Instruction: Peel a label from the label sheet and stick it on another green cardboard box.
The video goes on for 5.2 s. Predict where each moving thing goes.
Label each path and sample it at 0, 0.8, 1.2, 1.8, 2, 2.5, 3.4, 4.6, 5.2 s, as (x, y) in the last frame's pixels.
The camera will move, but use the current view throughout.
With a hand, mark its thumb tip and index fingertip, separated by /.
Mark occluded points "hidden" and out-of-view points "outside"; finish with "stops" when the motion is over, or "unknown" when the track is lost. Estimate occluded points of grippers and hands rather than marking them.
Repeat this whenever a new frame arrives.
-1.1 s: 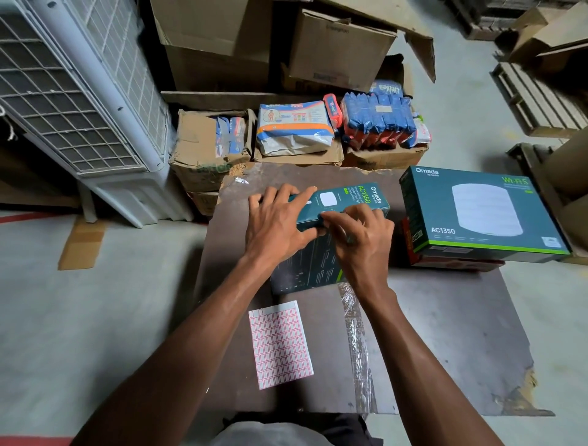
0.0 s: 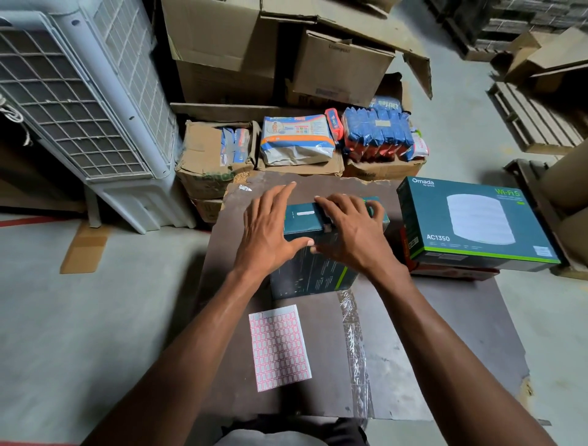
green Omada Wi-Fi box: (322, 246) (322, 240) (323, 249) (352, 260) (346, 260) (335, 245) (442, 213) (505, 204) (500, 211)
left hand: (310, 241)/(289, 184) (315, 257)/(283, 228) (343, 276)/(302, 244) (353, 303)/(325, 271) (328, 281)/(317, 259) (274, 234)/(249, 208) (392, 200)/(352, 158) (467, 197)/(437, 166) (460, 204)/(431, 175)
right hand: (313, 247)/(321, 194) (308, 188)/(363, 223) (298, 225)/(341, 201) (334, 250)/(328, 204) (350, 241)/(337, 202) (397, 223)/(407, 178) (501, 200)/(524, 170) (547, 195)/(557, 175) (540, 201)/(549, 183)

